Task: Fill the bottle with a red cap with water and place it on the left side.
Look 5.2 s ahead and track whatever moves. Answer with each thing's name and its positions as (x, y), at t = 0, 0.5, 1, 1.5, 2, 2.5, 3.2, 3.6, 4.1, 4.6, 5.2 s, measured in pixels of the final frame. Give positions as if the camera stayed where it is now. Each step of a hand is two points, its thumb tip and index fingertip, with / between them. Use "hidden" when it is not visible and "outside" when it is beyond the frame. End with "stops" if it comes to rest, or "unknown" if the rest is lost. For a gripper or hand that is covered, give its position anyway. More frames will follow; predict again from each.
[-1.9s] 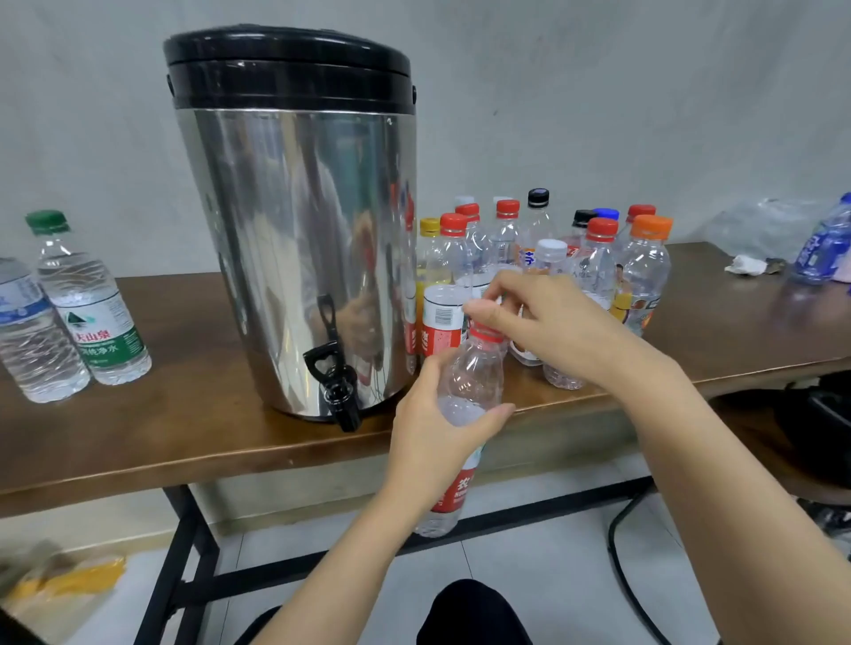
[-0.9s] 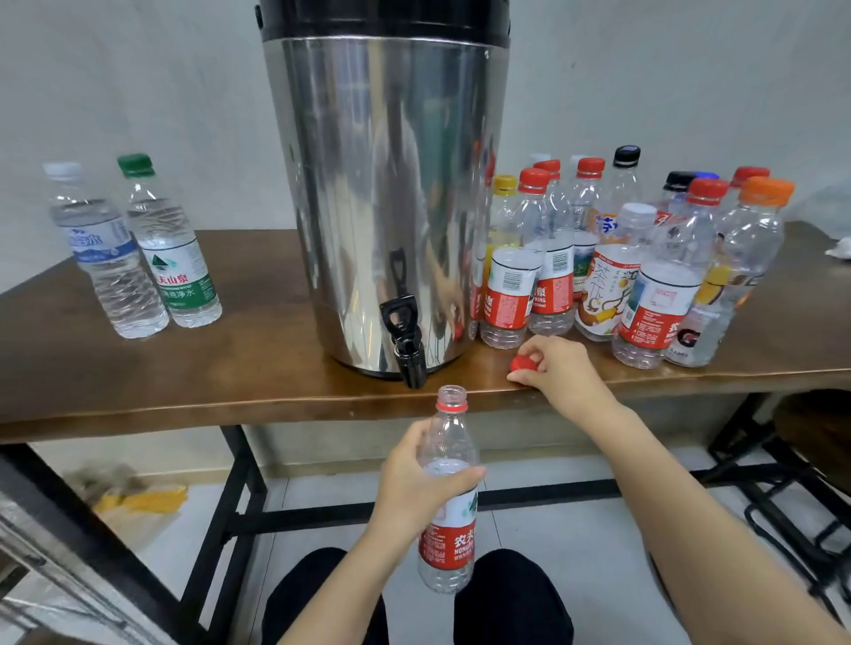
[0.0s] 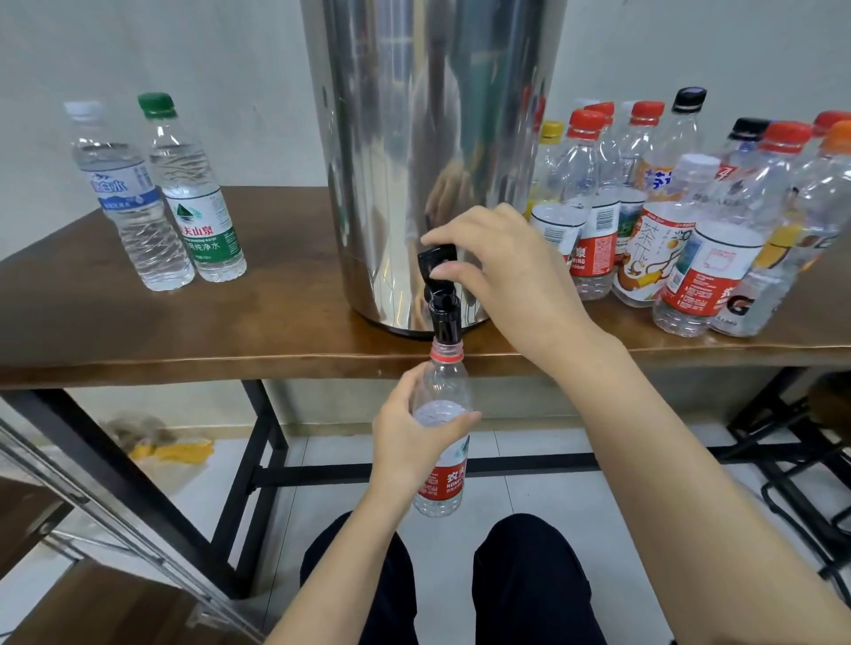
black dispenser tap lever: (437, 263) (454, 311) (471, 303) (476, 294) stops
right hand: (433, 259)/(424, 231) (479, 295)/(466, 303) (462, 314)/(469, 302) (488, 301)/(477, 297) (489, 302)/(483, 294) stops

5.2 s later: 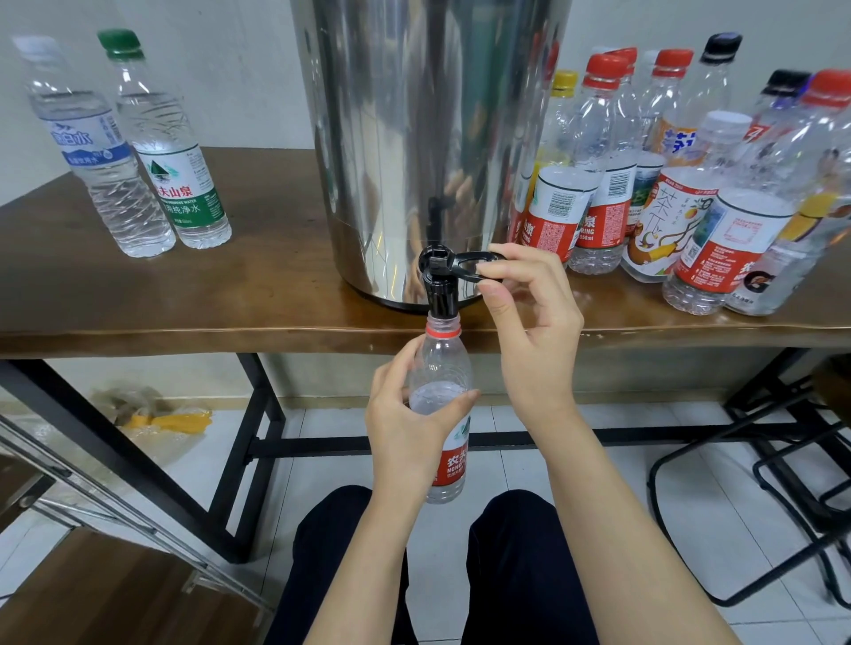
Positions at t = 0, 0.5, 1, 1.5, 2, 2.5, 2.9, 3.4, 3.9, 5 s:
clear bottle with red label: (440, 408) (438, 409) (439, 409) (440, 411) (438, 413) (438, 414) (440, 413) (442, 407) (441, 403) (470, 445)
black dispenser tap lever: (476, 266) (476, 266) (476, 265) (476, 266) (476, 266) (477, 266) (476, 266) (477, 266) (465, 257) (434, 227)
left hand: (476, 392)/(429, 333) (476, 390)/(429, 331) (475, 394)/(430, 335) (475, 395)/(430, 337) (475, 399)/(427, 339) (473, 400)/(428, 344) (476, 402)/(430, 345) (475, 396)/(431, 340) (474, 394)/(434, 337) (501, 424)/(465, 356)
right hand: (492, 277)/(486, 265) (491, 277)/(486, 264) (492, 275)/(486, 264) (492, 277)/(486, 265) (492, 275)/(486, 265) (492, 277)/(486, 266) (492, 277)/(486, 266) (492, 276)/(486, 265) (476, 240)/(465, 244) (538, 309)/(542, 286)

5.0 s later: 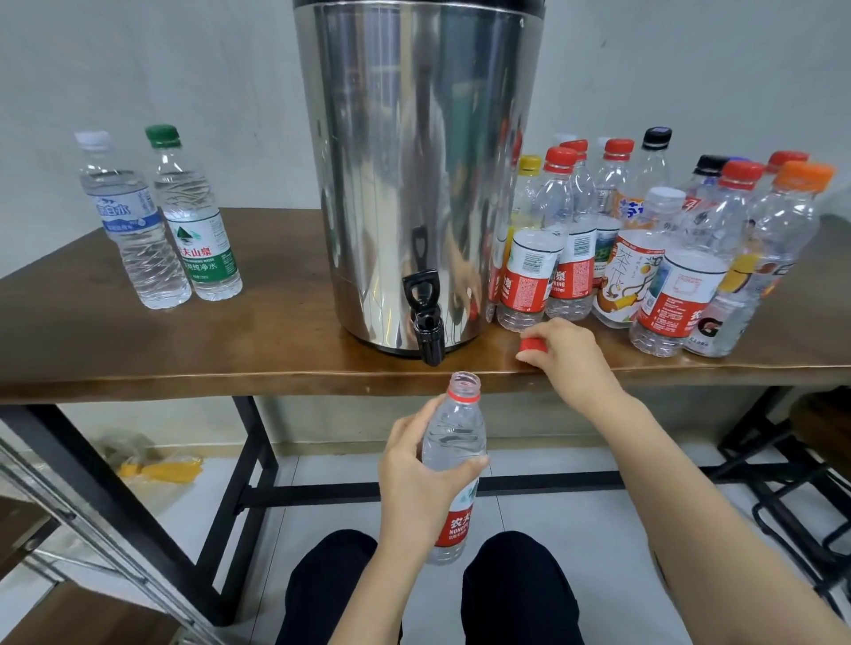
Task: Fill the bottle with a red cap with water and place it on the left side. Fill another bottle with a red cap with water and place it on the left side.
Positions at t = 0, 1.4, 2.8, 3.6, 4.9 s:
clear bottle with red label: (452, 468) (240, 432) (44, 228) (63, 237) (63, 237)
red bottle cap: (533, 344) (262, 319) (1, 141) stops
clear bottle with red label: (537, 243) (537, 243) (537, 243) (537, 243) (520, 398)
red bottle cap: (561, 157) (561, 157) hidden hidden (575, 280)
left hand: (486, 459)/(451, 396) (328, 403)/(274, 342) (117, 281)/(26, 239) (392, 247)/(395, 216) (583, 396)/(534, 326)
right hand: (518, 353)/(521, 332) (260, 326)/(249, 286) (204, 315)/(223, 292) (458, 244)/(452, 196) (539, 280)/(547, 288)

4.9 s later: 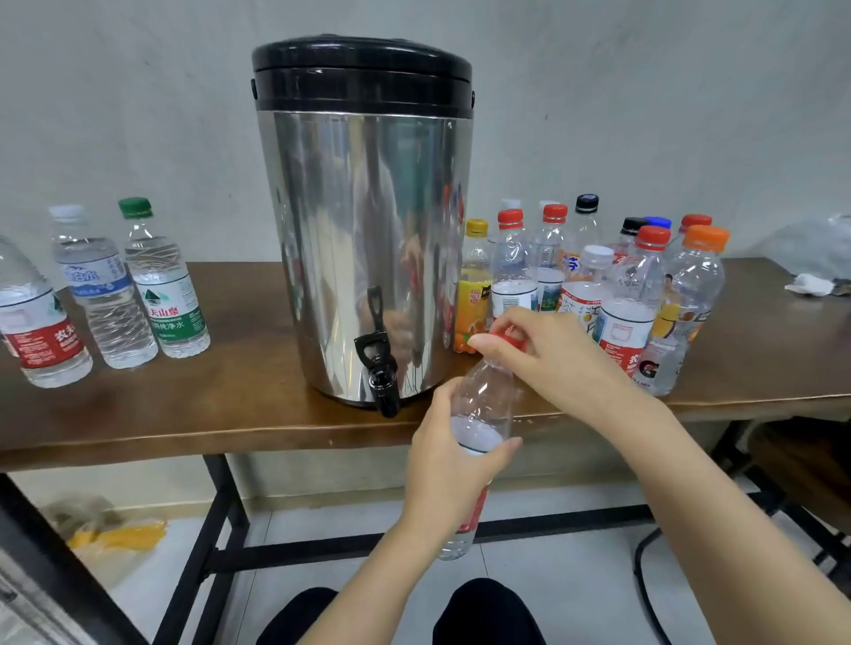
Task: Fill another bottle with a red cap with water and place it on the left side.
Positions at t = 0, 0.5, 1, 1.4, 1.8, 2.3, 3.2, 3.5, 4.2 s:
black dispenser tap lever: (372, 348) (372, 348) (372, 348) (372, 348) (372, 348) (372, 348) (374, 348) (389, 396) (403, 375)
clear bottle with red label: (475, 446) (458, 445) (447, 447) (453, 440) (470, 445) (426, 491) (392, 492) stops
red bottle cap: (507, 338) (488, 354) (465, 352) (470, 349) (492, 368) (473, 364) (432, 408) stops
red-capped bottle with landscape label: (513, 277) (513, 277) (494, 297) (514, 299) stops
left hand: (527, 443)/(479, 378) (496, 447)/(463, 386) (480, 438)/(442, 384) (487, 434)/(448, 381) (505, 448)/(465, 389) (458, 493)/(427, 429) (416, 489)/(376, 433) stops
right hand: (473, 340)/(489, 343) (465, 357)/(466, 357) (476, 347)/(519, 313) (485, 353)/(523, 326) (469, 342)/(501, 365) (466, 375)/(461, 350) (369, 353)/(366, 314) (403, 356)/(406, 379) (409, 380)/(417, 372)

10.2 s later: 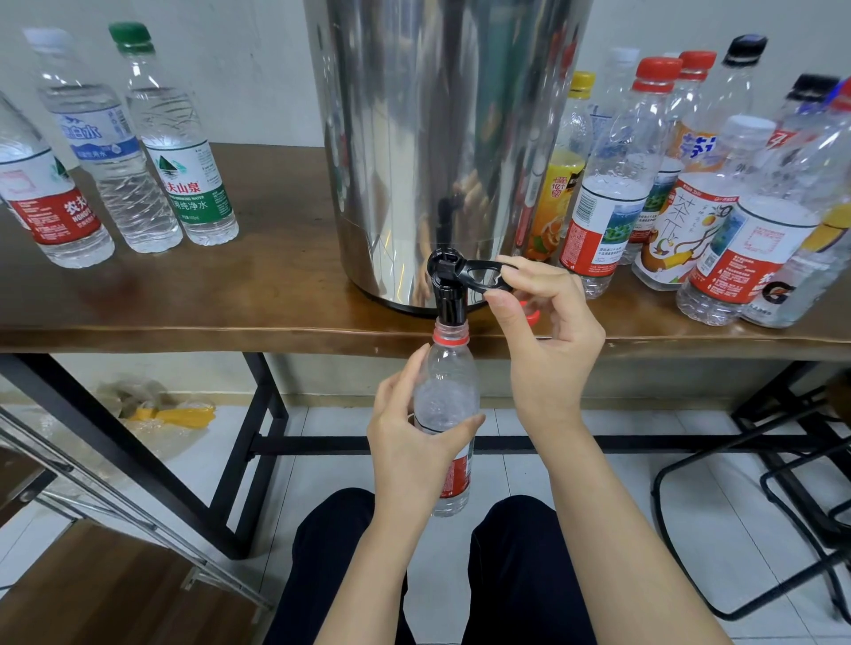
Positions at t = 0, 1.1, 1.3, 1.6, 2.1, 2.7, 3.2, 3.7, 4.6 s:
black dispenser tap lever: (481, 275) (483, 275) (482, 270) (444, 232) stops
clear bottle with red label: (447, 420) (448, 418) (447, 417) (447, 418) (446, 419) (466, 438) (495, 429) (489, 446) (420, 422)
red bottle cap: (532, 317) (532, 317) (532, 317) (532, 317) (532, 317) (538, 306) (543, 319) (522, 350) (423, 310)
left hand: (485, 418)/(430, 342) (484, 420)/(433, 343) (482, 420)/(431, 342) (482, 419)/(433, 342) (478, 422)/(432, 344) (502, 443)/(462, 358) (538, 448)/(496, 344) (533, 463)/(491, 356) (464, 438)/(417, 328)
right hand: (499, 280)/(509, 259) (492, 287)/(501, 266) (497, 272)/(492, 267) (420, 220)/(431, 221) (557, 216)/(552, 209) (519, 313)/(520, 288) (535, 335)/(498, 302) (490, 368)/(500, 331) (411, 320)/(396, 283)

